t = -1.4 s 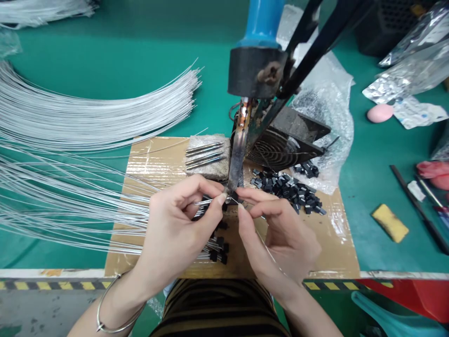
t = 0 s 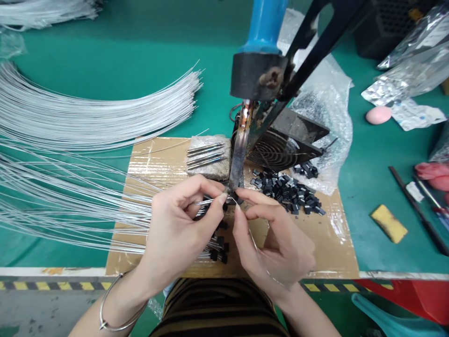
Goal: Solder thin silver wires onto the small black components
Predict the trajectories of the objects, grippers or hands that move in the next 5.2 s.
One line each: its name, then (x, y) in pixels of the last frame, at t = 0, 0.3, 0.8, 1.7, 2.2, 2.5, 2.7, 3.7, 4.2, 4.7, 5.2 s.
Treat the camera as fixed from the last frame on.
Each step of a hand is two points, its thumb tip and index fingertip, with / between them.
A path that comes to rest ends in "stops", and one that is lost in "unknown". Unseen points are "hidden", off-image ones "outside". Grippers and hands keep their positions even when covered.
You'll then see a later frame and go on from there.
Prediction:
short solder wire: (255, 246) (255, 246) (254, 245) (253, 242) (254, 242) (254, 242) (257, 243) (266, 240) stops
right hand: (239, 214)/(240, 218) (240, 213)/(240, 217) (239, 212)/(239, 216) (239, 211)/(238, 215) (239, 209)/(238, 213) (239, 210)/(237, 214) (239, 212)/(240, 215) (245, 213)/(248, 222) stops

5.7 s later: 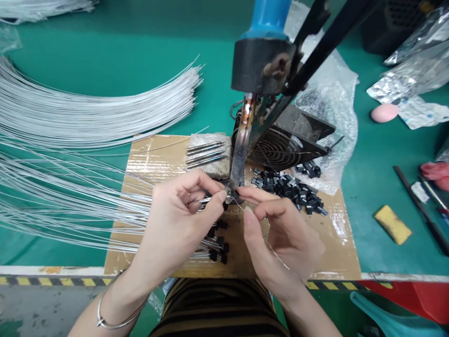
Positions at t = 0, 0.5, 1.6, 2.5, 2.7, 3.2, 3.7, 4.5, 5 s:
short solder wire: (268, 243) (268, 244) (332, 240) (358, 262) (343, 257) (349, 265) (281, 267) (272, 264) (262, 257)
pair of thin silver wires: hidden hidden hidden (119, 142) (135, 139) (134, 155) (196, 238) (208, 237) (204, 235)
left hand: (228, 194)/(224, 201) (228, 195)/(224, 201) (168, 175)/(163, 165) (131, 142)/(127, 144) (142, 144)/(140, 145) (140, 154)/(138, 159) (185, 237)/(188, 247) (212, 236)/(206, 246) (212, 234)/(208, 246)
right hand: (246, 214)/(248, 223) (246, 214)/(250, 224) (313, 201)/(314, 211) (344, 211)/(330, 216) (332, 213)/(315, 212) (325, 224)/(309, 222) (242, 237)/(243, 252) (238, 240)/(237, 252) (224, 242)/(232, 260)

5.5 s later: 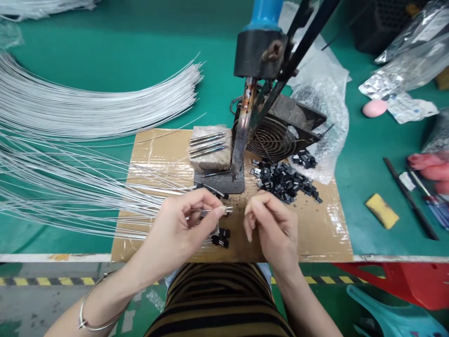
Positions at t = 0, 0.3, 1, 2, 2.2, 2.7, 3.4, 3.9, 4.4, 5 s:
short solder wire: (265, 211) (265, 208) (266, 222) (269, 222) (270, 224) (268, 221) (273, 217) (272, 220) (272, 224) (302, 240)
left hand: (224, 210)/(222, 219) (224, 205)/(220, 214) (222, 206)/(217, 218) (222, 204)/(221, 214) (223, 205)/(222, 214) (221, 202)/(222, 208) (221, 207)/(223, 213) (222, 207)/(225, 210) (222, 203)/(223, 206) (220, 200)/(222, 200)
right hand: (256, 201)/(246, 216) (274, 193)/(242, 202) (231, 208)/(228, 208) (234, 203)/(229, 208) (235, 202)/(230, 210) (235, 203)/(230, 202) (235, 206)/(235, 214) (238, 204)/(235, 207) (249, 202)/(237, 203) (274, 207)/(273, 201)

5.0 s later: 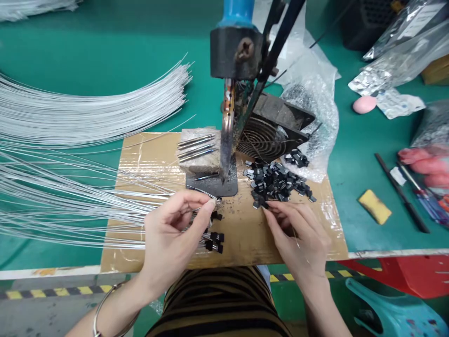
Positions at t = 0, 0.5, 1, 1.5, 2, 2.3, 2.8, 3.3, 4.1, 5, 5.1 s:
short solder wire: (296, 242) (293, 241) (293, 241) (302, 232) (286, 231) (276, 227) (270, 225) (270, 226) (269, 226) (270, 231) (279, 233)
small black component: (265, 205) (264, 208) (265, 210) (264, 206) (246, 205) (233, 202) (226, 203) (226, 204) (226, 204) (231, 202) (230, 200)
left hand: (211, 205)/(213, 205) (210, 204)/(213, 206) (212, 199)/(211, 198) (212, 199)/(213, 199) (212, 199)/(213, 201) (214, 201)/(215, 204) (219, 203)/(220, 210) (220, 202)/(220, 210) (221, 202)/(221, 212) (224, 203)/(222, 210) (224, 201)/(222, 207)
right hand: (269, 209)/(266, 203) (269, 212)/(265, 207) (268, 212)/(268, 210) (267, 209)/(266, 205) (247, 205)/(245, 201) (236, 201)/(232, 197) (229, 199)/(225, 196) (230, 200)/(225, 197) (230, 200)/(224, 196) (246, 199)/(231, 190) (260, 199)/(237, 184)

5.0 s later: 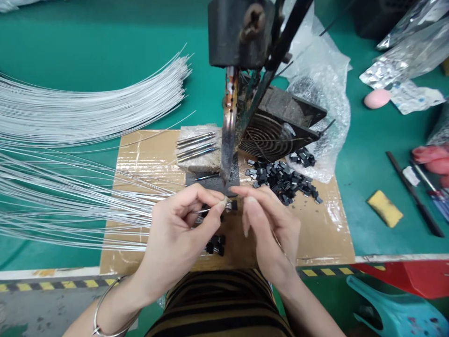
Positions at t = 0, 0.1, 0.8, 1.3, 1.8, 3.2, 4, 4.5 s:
short solder wire: (275, 238) (285, 241) (272, 239) (270, 237) (271, 237) (268, 236) stops
pair of thin silver wires: (205, 210) (204, 209) (200, 198) (199, 192) stops
small black component: (233, 205) (232, 203) (228, 192) stops
left hand: (226, 206)/(224, 213) (226, 204)/(224, 210) (220, 193)/(218, 200) (219, 189)/(218, 194) (217, 188)/(219, 193) (218, 188)/(219, 192) (217, 190)/(221, 194) (219, 190)/(222, 193)
right hand: (249, 202)/(233, 192) (264, 203)/(240, 186) (247, 205)/(250, 216) (238, 204)/(244, 215) (240, 202)/(245, 215) (238, 203)/(243, 214) stops

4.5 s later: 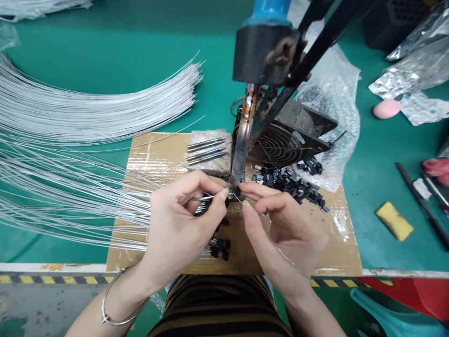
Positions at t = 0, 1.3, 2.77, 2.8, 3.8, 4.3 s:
short solder wire: (274, 243) (268, 243) (265, 244) (265, 244) (343, 219) (335, 215)
pair of thin silver wires: (208, 198) (207, 198) (207, 201) (207, 201) (193, 211) hidden
small black component: (235, 195) (235, 196) (235, 197) (235, 197) (213, 217) hidden
left hand: (228, 194)/(232, 198) (229, 195)/(231, 200) (226, 197)/(231, 203) (226, 197)/(231, 203) (203, 212)/(208, 213) (167, 181)/(170, 176)
right hand: (244, 209)/(249, 219) (243, 210)/(245, 215) (240, 210)/(241, 212) (241, 210)/(241, 212) (367, 210)/(324, 196) (354, 207)/(325, 202)

